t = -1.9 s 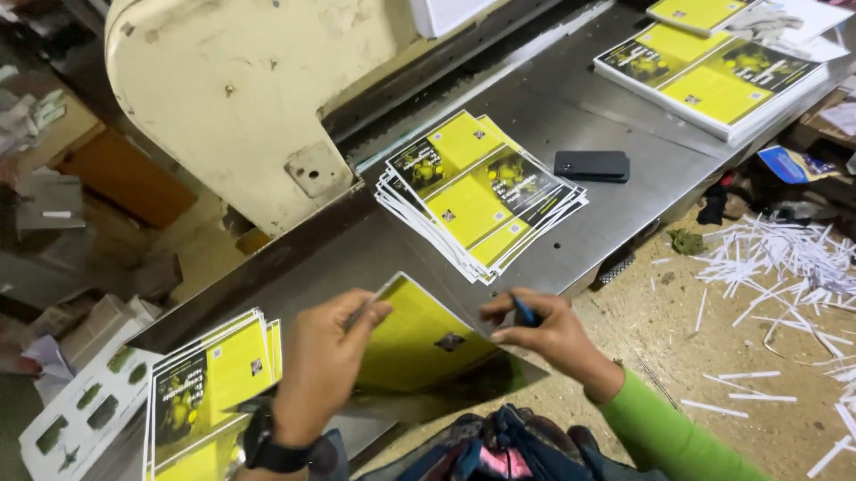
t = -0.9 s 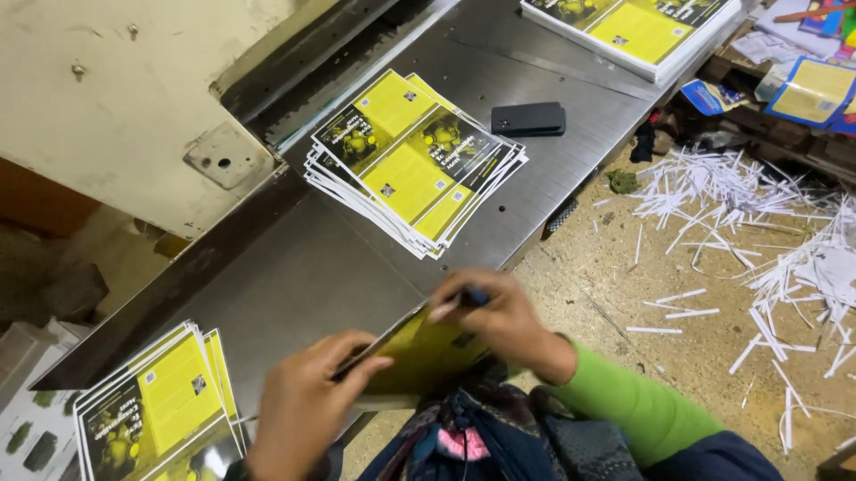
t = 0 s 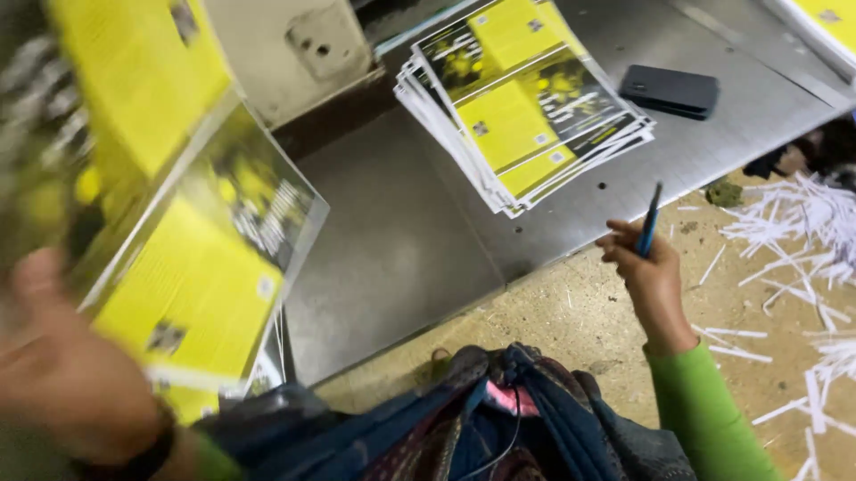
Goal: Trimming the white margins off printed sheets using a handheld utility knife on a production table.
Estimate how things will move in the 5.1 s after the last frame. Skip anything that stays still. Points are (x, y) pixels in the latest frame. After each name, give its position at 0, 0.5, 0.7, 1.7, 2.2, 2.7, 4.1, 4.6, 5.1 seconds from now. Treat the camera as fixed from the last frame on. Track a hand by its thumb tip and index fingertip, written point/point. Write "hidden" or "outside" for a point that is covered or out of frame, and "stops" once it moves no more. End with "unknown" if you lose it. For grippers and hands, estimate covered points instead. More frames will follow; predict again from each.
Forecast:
yellow and black printed sheet with white back: (154, 200) (314, 277) (328, 284) (313, 272) stops
blue utility knife: (649, 224) (512, 244) (474, 243) (369, 179) (366, 177) (369, 178) (403, 205) (418, 218) (442, 234)
left hand: (210, 298)/(186, 272) (380, 283)/(381, 254) (415, 297)/(397, 265) (370, 250)/(357, 194) (371, 252)/(359, 195) (368, 249)/(360, 195) (370, 249)/(361, 194) stops
right hand: (606, 250)/(610, 224) (514, 262)/(513, 250) (477, 255)/(476, 247) (373, 187)/(364, 175) (371, 186)/(361, 173) (374, 186)/(362, 174) (410, 211)/(400, 203) (427, 226)/(417, 217) (450, 246)/(442, 236)

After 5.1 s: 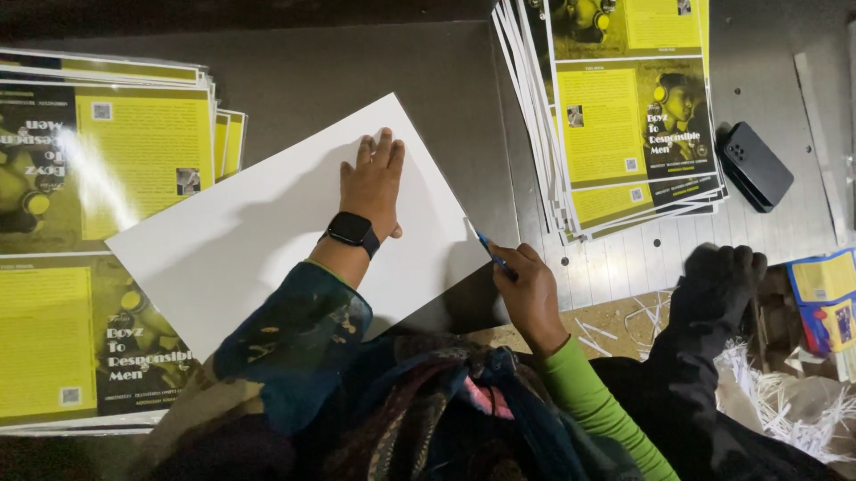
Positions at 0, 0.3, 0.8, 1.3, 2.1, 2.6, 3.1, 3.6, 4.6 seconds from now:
yellow and black printed sheet with white back: (300, 249) (297, 247) (296, 249) (304, 248) (350, 300) (379, 317) (407, 337) (442, 359) (470, 404)
blue utility knife: (491, 250) (500, 268) (510, 289) (527, 296) (508, 288) (535, 316) (549, 324) (582, 325) (647, 313)
left hand: (395, 233)/(399, 147) (395, 233)/(398, 147) (395, 233)/(396, 147) (394, 227)/(393, 149) (366, 222)/(339, 177) (377, 235)/(371, 216) (393, 268)/(387, 250) (420, 299)/(411, 283) (462, 357)/(456, 340)
right hand: (497, 270)/(490, 252) (506, 286)/(498, 267) (516, 310)/(510, 291) (529, 317)/(534, 296) (491, 309)/(505, 292) (509, 338)/(520, 321) (519, 341)/(528, 330) (549, 344)/(555, 331) (603, 331)/(611, 320)

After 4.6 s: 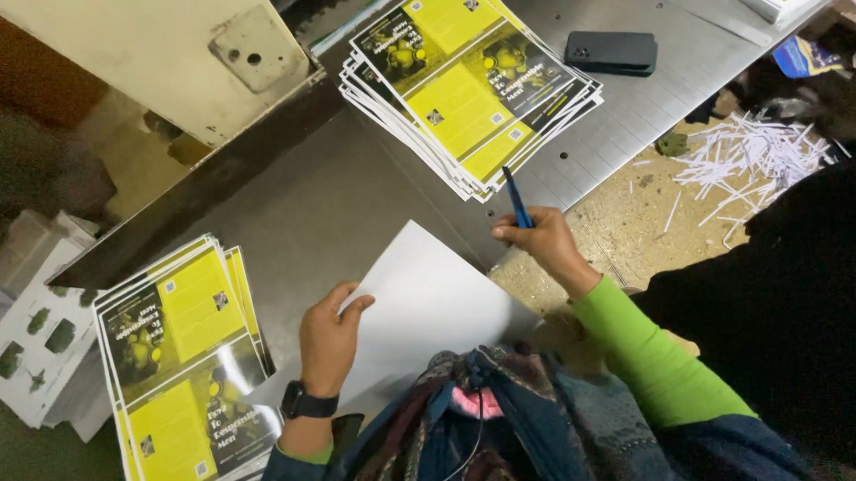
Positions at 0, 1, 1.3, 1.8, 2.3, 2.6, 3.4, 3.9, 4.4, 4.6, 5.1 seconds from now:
yellow and black printed sheet with white back: (401, 334) (352, 289) (327, 294) (337, 285) (294, 276) (274, 268) (228, 263) (328, 269) (309, 263) (280, 275) (296, 303)
blue utility knife: (518, 203) (625, 242) (609, 229) (470, 195) (468, 254) (483, 265) (473, 265) (489, 231) (494, 220) (477, 223) (415, 254)
left hand: (368, 301)/(365, 294) (263, 301)/(259, 294) (237, 307)/(232, 299) (243, 313)/(235, 309) (194, 326)/(181, 327) (176, 330)/(165, 329) (166, 352)/(148, 349) (222, 314)/(214, 299) (239, 327)/(203, 318) (223, 344)/(176, 347) (317, 397)/(321, 391)
right hand: (492, 235)/(500, 226) (612, 267)/(625, 241) (577, 255)/(586, 231) (447, 222)/(455, 217) (448, 284)/(450, 281) (460, 293)/(463, 284) (447, 287)/(451, 270) (456, 255)/(470, 246) (464, 244)/(472, 212) (452, 242)/(444, 219) (403, 286)/(401, 270)

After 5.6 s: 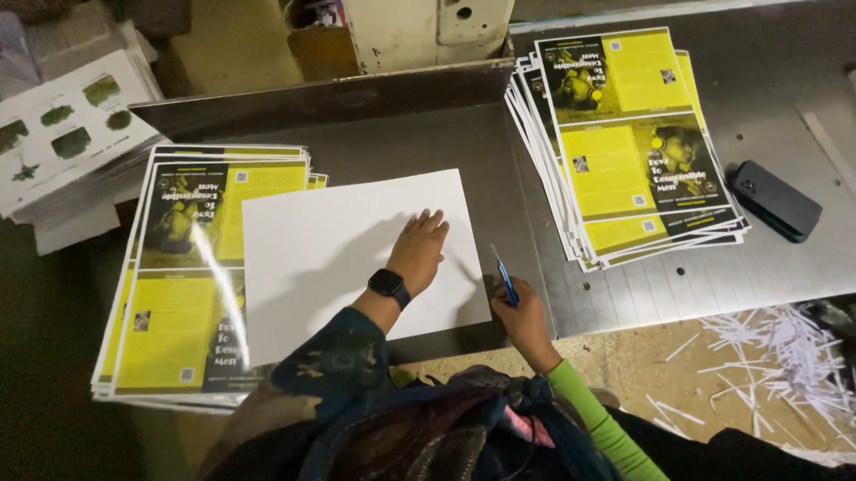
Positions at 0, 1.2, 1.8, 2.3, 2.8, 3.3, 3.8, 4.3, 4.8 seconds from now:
yellow and black printed sheet with white back: (361, 265) (347, 249) (344, 256) (347, 255) (346, 251) (341, 244) stops
blue utility knife: (507, 281) (465, 193) (463, 193) (464, 211) (472, 240) (485, 279) (491, 309) (489, 316) (491, 339)
left hand: (437, 257)/(446, 227) (438, 210)/(453, 181) (441, 228)/(454, 187) (436, 231)/(454, 189) (443, 242)/(452, 185) (457, 251)/(452, 179) stops
right hand: (494, 302)/(498, 287) (463, 207)/(462, 186) (463, 206)/(460, 188) (467, 225)/(463, 206) (473, 249)/(470, 231) (480, 287)/(481, 269) (494, 324)/(491, 299) (493, 338)/(487, 314) (488, 370)/(492, 345)

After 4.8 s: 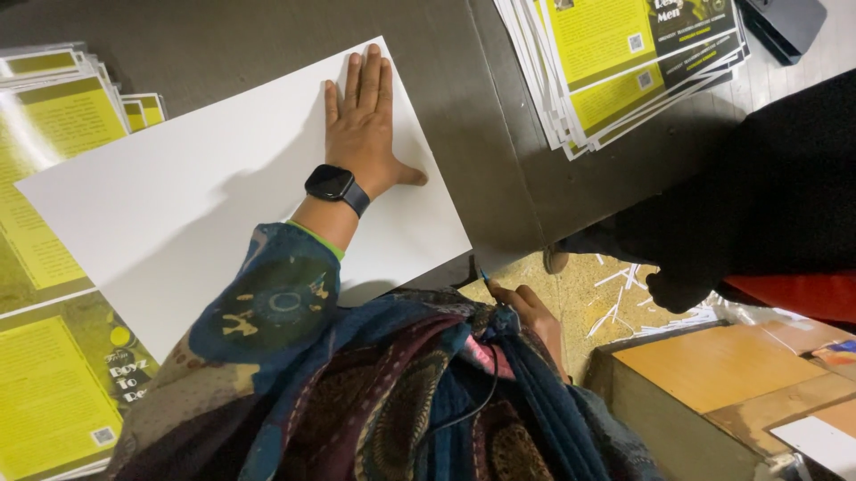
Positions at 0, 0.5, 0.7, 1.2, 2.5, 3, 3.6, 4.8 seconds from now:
yellow and black printed sheet with white back: (247, 208) (273, 239) (292, 261) outside outside outside (396, 458) (367, 251)
blue utility knife: (487, 281) (521, 259) (529, 289) (612, 389) (650, 295) (560, 357) (567, 333) (583, 199)
left hand: (426, 182)/(383, 59) (410, 295)/(421, 249) (415, 312)/(428, 280) (466, 467)/(472, 448) outside outside outside outside/(116, 466)
right hand: (493, 319)/(489, 286) (520, 279)/(521, 269) (506, 300)/(508, 292) (600, 412)/(561, 392) (618, 307)/(637, 268) (535, 389)/(537, 382) (545, 353)/(548, 351) (529, 216)/(543, 224)

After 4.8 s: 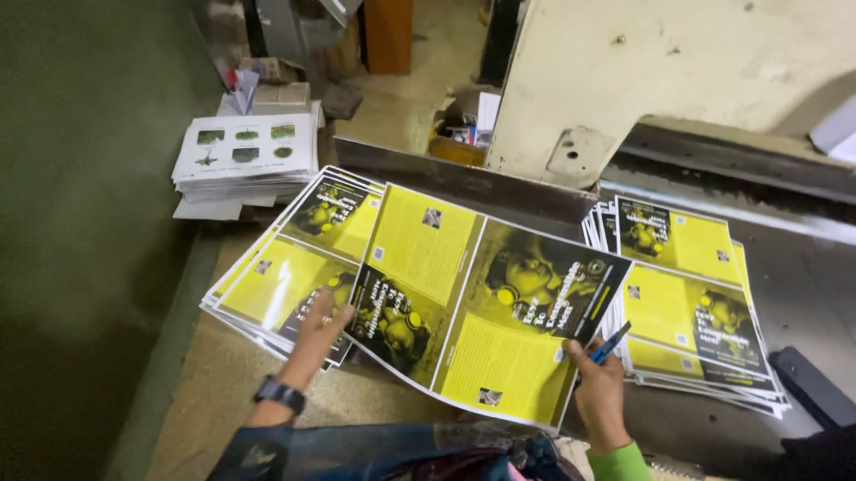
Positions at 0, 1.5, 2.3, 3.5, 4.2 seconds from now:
yellow and black printed sheet with white back: (475, 307) (535, 301) (521, 287) stops
blue utility knife: (607, 346) (640, 399) (621, 392) stops
left hand: (354, 307)/(333, 282) (380, 291)/(383, 318) (383, 298)/(382, 290) (378, 299)/(380, 289) (368, 298)/(373, 294)
right hand: (572, 342)/(579, 353) (614, 382)/(626, 393) (598, 375)/(609, 385) (603, 376)/(616, 389) (597, 380)/(604, 390)

